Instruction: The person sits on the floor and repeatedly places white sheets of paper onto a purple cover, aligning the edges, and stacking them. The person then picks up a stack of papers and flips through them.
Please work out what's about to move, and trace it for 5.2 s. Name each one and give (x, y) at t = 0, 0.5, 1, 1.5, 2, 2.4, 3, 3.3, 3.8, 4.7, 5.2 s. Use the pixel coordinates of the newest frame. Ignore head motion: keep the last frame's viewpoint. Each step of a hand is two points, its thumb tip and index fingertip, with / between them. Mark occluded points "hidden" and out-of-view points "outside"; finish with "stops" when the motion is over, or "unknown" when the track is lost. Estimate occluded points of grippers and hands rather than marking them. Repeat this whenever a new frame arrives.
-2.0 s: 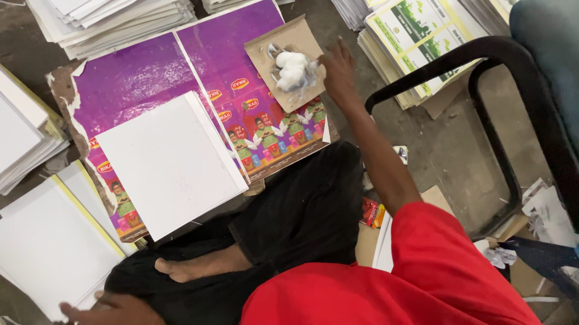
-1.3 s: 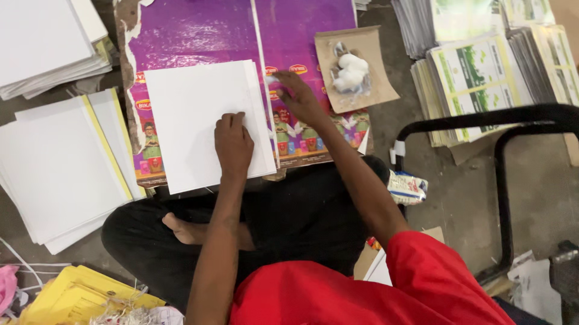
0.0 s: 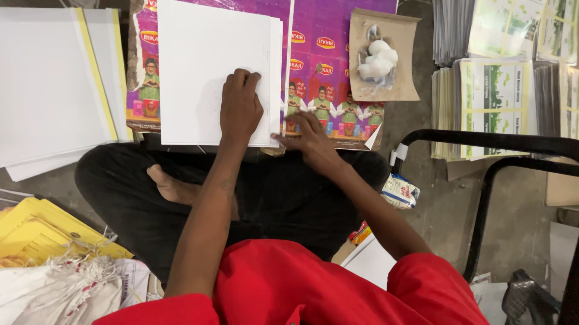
white printed sheet with yellow edge: (215, 77) (213, 82) (216, 83) (215, 82) (215, 80) (214, 82) (218, 78) (217, 79) (216, 84) (159, 89) (44, 92)
left hand: (251, 93)/(257, 77) (285, 100)/(253, 79) (272, 95)/(256, 80) (272, 89)/(256, 76) (265, 91)/(256, 76) (264, 93)/(262, 62) (264, 94)/(267, 72) (261, 93)/(267, 72) (256, 89)/(269, 72) (111, 107)/(87, 101) (13, 125)/outside
right hand: (297, 144)/(274, 137) (309, 149)/(298, 130) (301, 116)/(312, 84) (284, 126)/(297, 96) (272, 78)/(305, 38) (269, 22)/outside (273, 104)/(288, 54) (270, 142)/(288, 99) (275, 152)/(277, 127) (283, 137)/(311, 108) (292, 137)/(308, 110)

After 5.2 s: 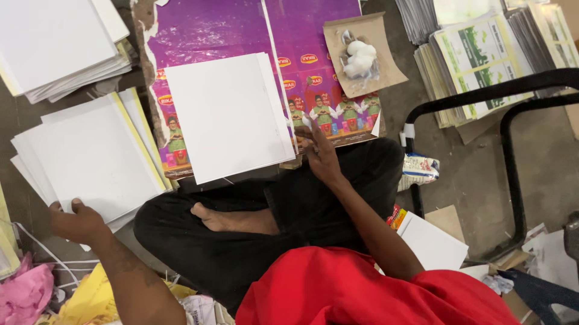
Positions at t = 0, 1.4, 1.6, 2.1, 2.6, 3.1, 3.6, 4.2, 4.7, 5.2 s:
white printed sheet with yellow edge: (226, 117) (248, 113) (245, 114) (235, 115) (226, 117) stops
left hand: (75, 203)/(54, 207) (217, 180)/(204, 160) (215, 180)/(204, 162) (212, 182)/(201, 161) (235, 151)/(225, 131) (257, 121)/(258, 107) stops
right hand: (304, 143)/(311, 116) (298, 160)/(305, 131) (299, 162)/(305, 132) (306, 137)/(320, 107) (302, 116)/(302, 89) (282, 61)/(262, 51) (289, 77)/(263, 77) (309, 157)/(288, 152) (300, 103)/(293, 74) (272, 60)/(260, 23)

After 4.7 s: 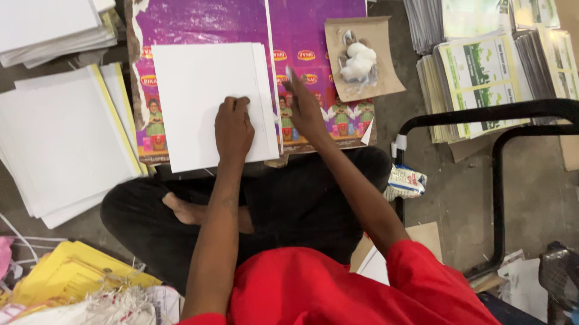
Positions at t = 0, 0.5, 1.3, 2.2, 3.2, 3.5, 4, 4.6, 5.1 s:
left hand: (244, 113)/(247, 101) (244, 116)/(248, 100) (244, 116)/(248, 101) (245, 118)/(249, 102) (276, 104)/(256, 105) (269, 103)/(259, 105) (264, 100)/(255, 103) (261, 99)/(257, 91) (257, 100)/(260, 91)
right hand: (296, 102)/(292, 70) (275, 50)/(266, 10) (279, 60)/(272, 18) (272, 65)/(283, 28) (265, 161)/(276, 136) (273, 154)/(284, 131) (277, 117)/(297, 83) (261, 52)/(274, 12) (260, 65)/(267, 21)

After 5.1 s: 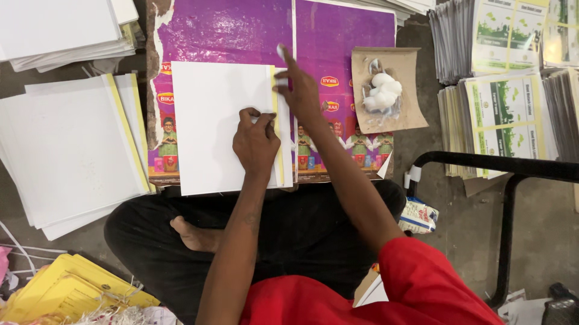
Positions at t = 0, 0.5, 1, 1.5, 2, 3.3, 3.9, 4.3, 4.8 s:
left hand: (269, 126)/(272, 117) (257, 134)/(257, 114) (257, 137)/(262, 121) (259, 137)/(262, 122) (260, 138)/(261, 121) (263, 136)/(261, 116) (266, 132)/(261, 113) (275, 130)/(263, 118) (271, 131)/(269, 115)
right hand: (273, 88)/(285, 47) (268, 110)/(301, 72) (272, 93)/(297, 53) (269, 87)/(302, 49) (272, 79)/(299, 42) (282, 74)/(300, 47) (285, 76)/(304, 60) (278, 79)/(292, 59) (272, 77)/(290, 53)

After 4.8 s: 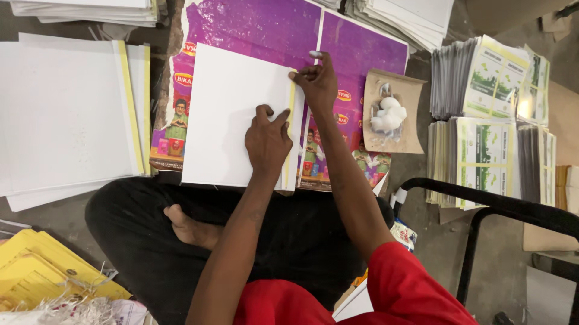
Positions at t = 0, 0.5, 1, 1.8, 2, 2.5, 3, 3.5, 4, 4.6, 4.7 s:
white printed sheet with yellow edge: (240, 119) (241, 122) (241, 122) (253, 119) (251, 119) (236, 122) (290, 259) (255, 232) (40, 112) (88, 118) (88, 118)
left hand: (285, 126)/(286, 111) (284, 129)/(287, 116) (285, 130)/(288, 117) (238, 148)/(194, 121) (230, 141)/(192, 124) (192, 128)/(181, 120) (182, 215)/(188, 215) (175, 221)/(173, 215) (2, 160)/outside (37, 144)/(7, 129) (144, 138)/(128, 120)
right hand: (290, 75)/(312, 56) (290, 93)/(308, 61) (283, 176)/(314, 144) (292, 174)/(316, 146) (286, 177)/(304, 149) (293, 173)/(316, 150) (314, 194)/(350, 154) (306, 209)/(361, 171) (299, 198)/(340, 171) (338, 183)/(353, 162) (344, 164)/(350, 137)

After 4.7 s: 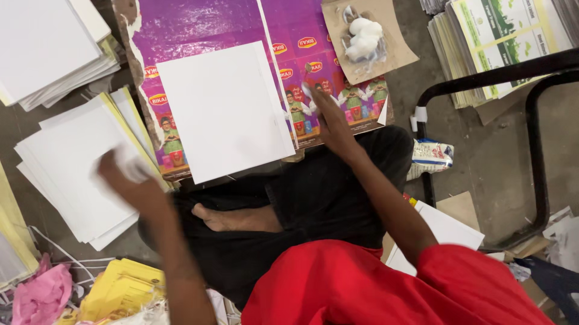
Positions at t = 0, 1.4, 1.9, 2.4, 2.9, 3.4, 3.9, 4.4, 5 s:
white printed sheet with yellow edge: (226, 111) (226, 111) (226, 111) (239, 113) (220, 114) (226, 105) (220, 96) (215, 98) (216, 114)
left hand: (140, 165)/(119, 156) (243, 107)/(246, 93) (277, 168)/(271, 112) (277, 161)/(270, 114) (274, 100)/(257, 107) (268, 98)/(262, 101) (267, 97)/(253, 93) (262, 101)/(256, 86) (266, 103)/(263, 88)
right hand: (320, 114)/(308, 86) (304, 154)/(286, 138) (326, 161)/(319, 135) (297, 115)/(305, 93) (278, 141)/(280, 116) (281, 139)/(294, 108) (270, 90)/(280, 47) (253, 47)/(251, 4) (284, 151)/(284, 115)

